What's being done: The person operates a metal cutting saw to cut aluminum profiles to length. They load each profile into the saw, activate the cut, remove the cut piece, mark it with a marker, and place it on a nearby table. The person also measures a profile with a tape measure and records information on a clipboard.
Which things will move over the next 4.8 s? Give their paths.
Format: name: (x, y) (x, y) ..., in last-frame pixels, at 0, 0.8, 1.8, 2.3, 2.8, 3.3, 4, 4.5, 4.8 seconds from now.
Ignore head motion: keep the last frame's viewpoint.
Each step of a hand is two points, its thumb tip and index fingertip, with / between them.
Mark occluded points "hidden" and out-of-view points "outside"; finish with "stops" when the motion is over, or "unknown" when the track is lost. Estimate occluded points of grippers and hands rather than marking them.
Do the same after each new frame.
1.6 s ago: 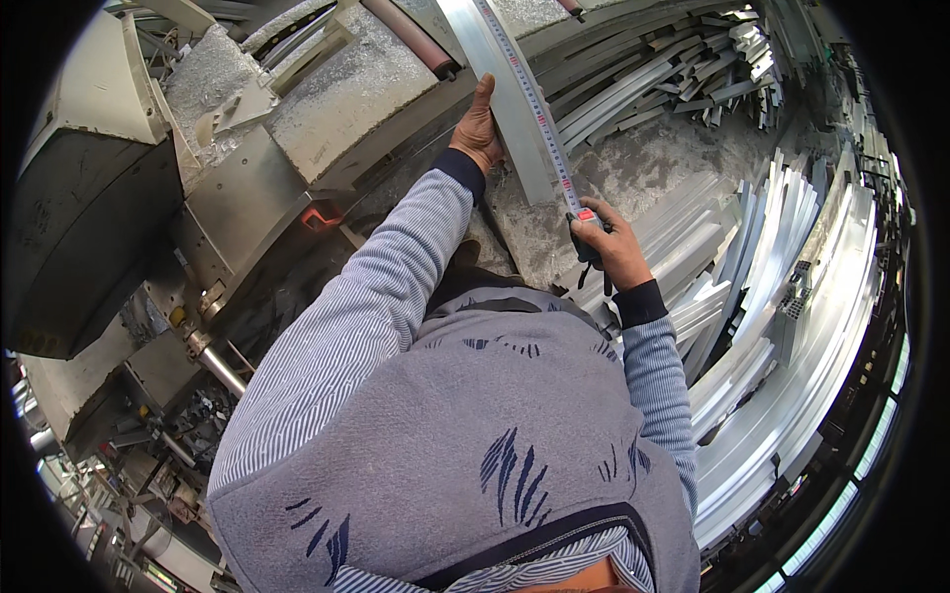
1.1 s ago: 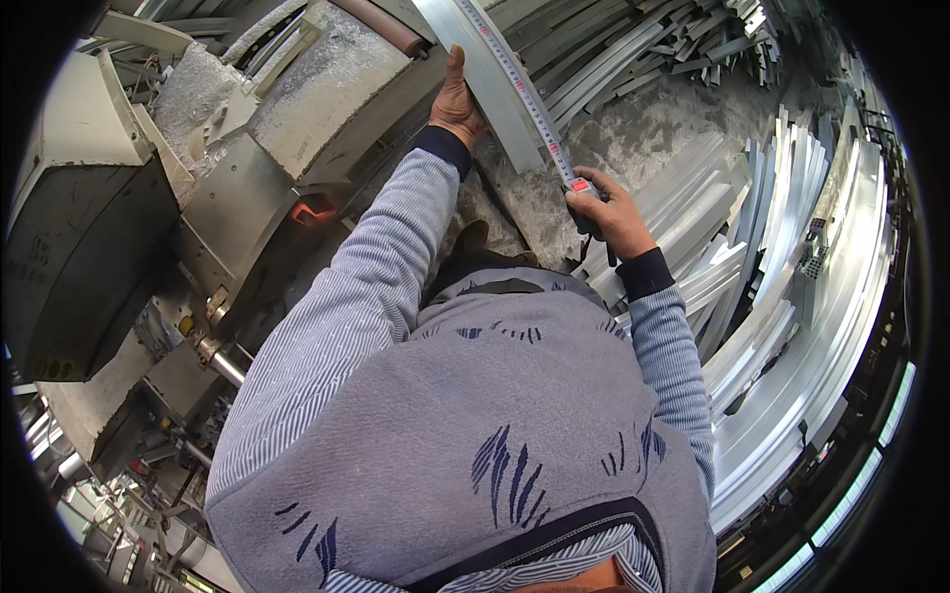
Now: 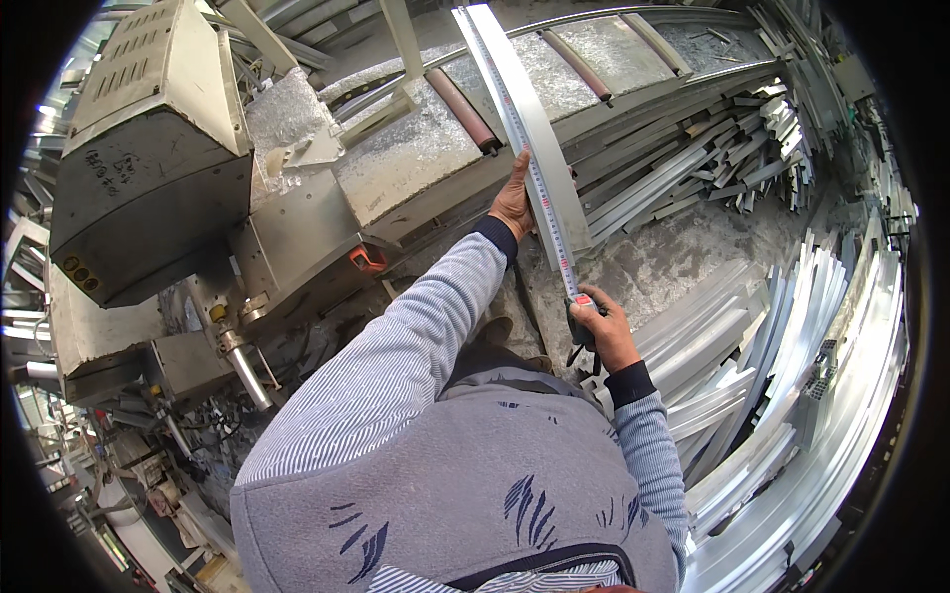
short silver aluminum profile: (527, 126) (544, 151) (505, 133) (503, 135) (498, 121) (507, 113) (556, 243) (541, 270) (548, 263)
black tape measure with red button: (585, 317) (578, 312) (579, 303) (622, 431) (604, 447) (593, 456) (604, 458) (608, 473) (609, 477)
left hand: (523, 150)/(558, 160) (529, 149)/(559, 156) (503, 148)/(546, 162) (497, 177)/(545, 182) (497, 169)/(529, 175) (516, 215)/(488, 202) (550, 309)/(533, 309) (537, 315)/(526, 319) (548, 299)/(532, 304)
right hand: (575, 309)/(575, 294) (568, 305)/(571, 290) (570, 307)/(577, 280) (621, 424)/(625, 417) (605, 442)/(608, 438) (591, 451)/(597, 447) (604, 456)/(610, 452) (610, 467)/(611, 463) (609, 470)/(612, 468)

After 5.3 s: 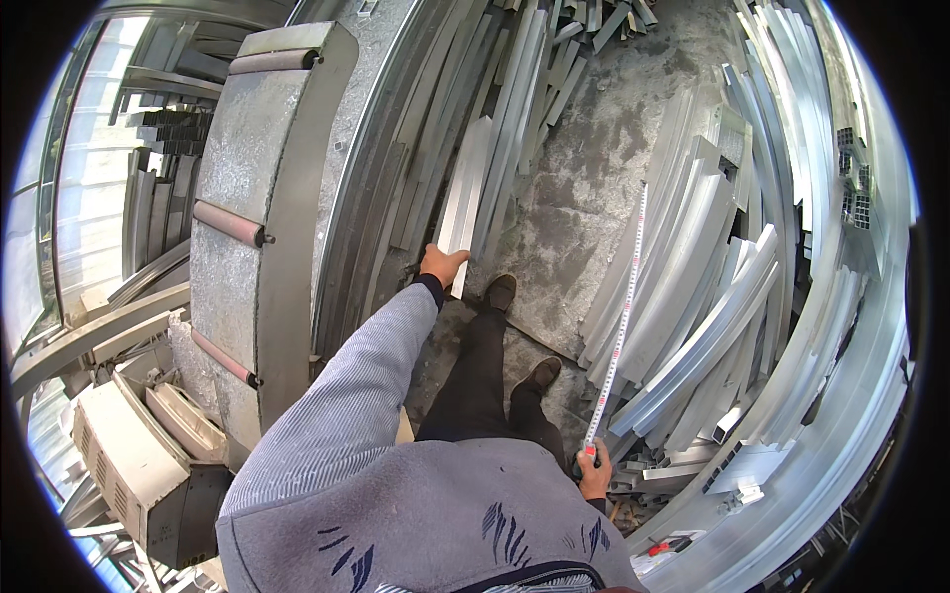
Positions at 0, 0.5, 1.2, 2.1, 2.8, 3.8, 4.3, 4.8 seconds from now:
short silver aluminum profile: (465, 200) (472, 140) (483, 122) (483, 122) hidden hidden hidden hidden
black tape measure with red button: (591, 455) (571, 456) (569, 450) (619, 478) (591, 547) (600, 581) stops
left hand: (465, 255)/(439, 253) (473, 188)/(443, 184) (476, 242)/(464, 228) (460, 413)/(452, 403) (479, 455)/(475, 443) (484, 528)/(487, 518) (471, 526)/(468, 512) (442, 507)/(442, 496)
right hand: (581, 454)/(592, 441) (559, 462)/(573, 450) (555, 451)/(569, 440) (602, 464)/(622, 452) (580, 530)/(594, 522) (595, 564)/(602, 566) (583, 566)/(587, 568) (538, 573)/(543, 572)

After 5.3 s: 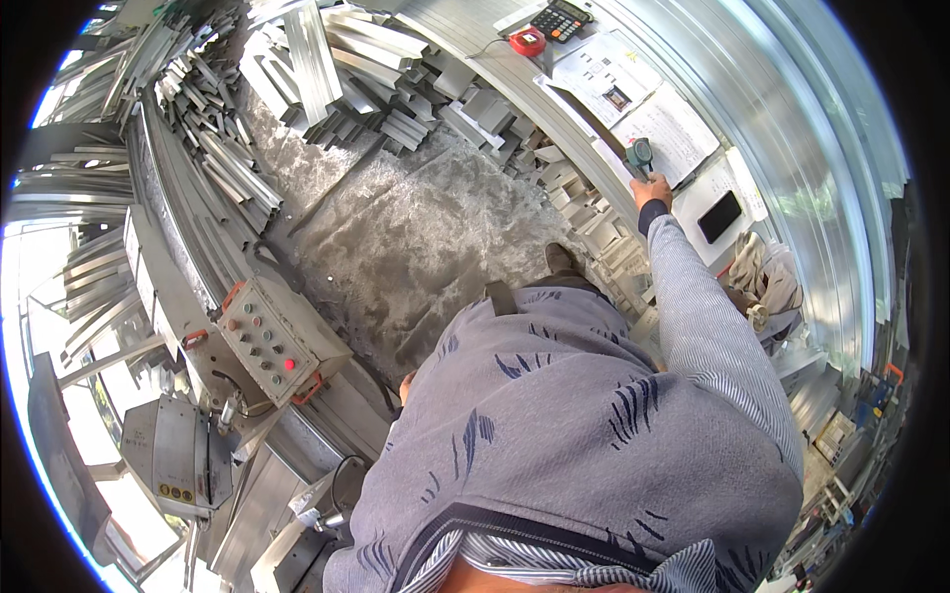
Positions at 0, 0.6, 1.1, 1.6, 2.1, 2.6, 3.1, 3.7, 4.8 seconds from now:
black tape measure with red button: (640, 154) (627, 143) (551, 195) (549, 224) (642, 145) (662, 149) (662, 149) hidden hidden
left hand: (423, 372)/(418, 367) (450, 341)/(440, 333) (541, 204)/(530, 186) (546, 232)/(538, 222) (495, 269)/(486, 264) (502, 369)/(496, 369) (481, 352)/(476, 350) (274, 347)/(268, 357) (294, 373)/(296, 378)
right hand: (634, 180)/(647, 175) (615, 157)/(628, 139) (555, 210)/(540, 168) (561, 228)/(535, 206) (643, 162)/(642, 137) (662, 143)/(682, 149) (672, 159)/(695, 158) (618, 156)/(630, 147) (308, 130)/(311, 130)

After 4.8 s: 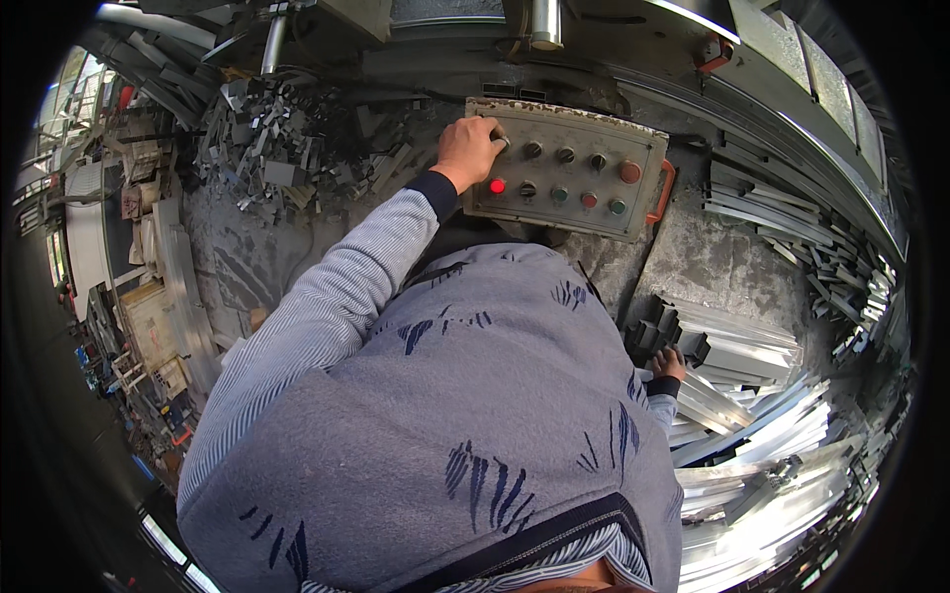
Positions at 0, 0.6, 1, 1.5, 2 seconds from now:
left hand: (503, 145)/(499, 135) (504, 146)/(498, 138) (507, 154)/(509, 139) (507, 166)/(511, 141) (505, 167)/(503, 146)
right hand: (671, 351)/(673, 344) (624, 316)/(626, 310) (626, 336)/(630, 328) (630, 332)/(635, 322) (694, 273)/(699, 266)

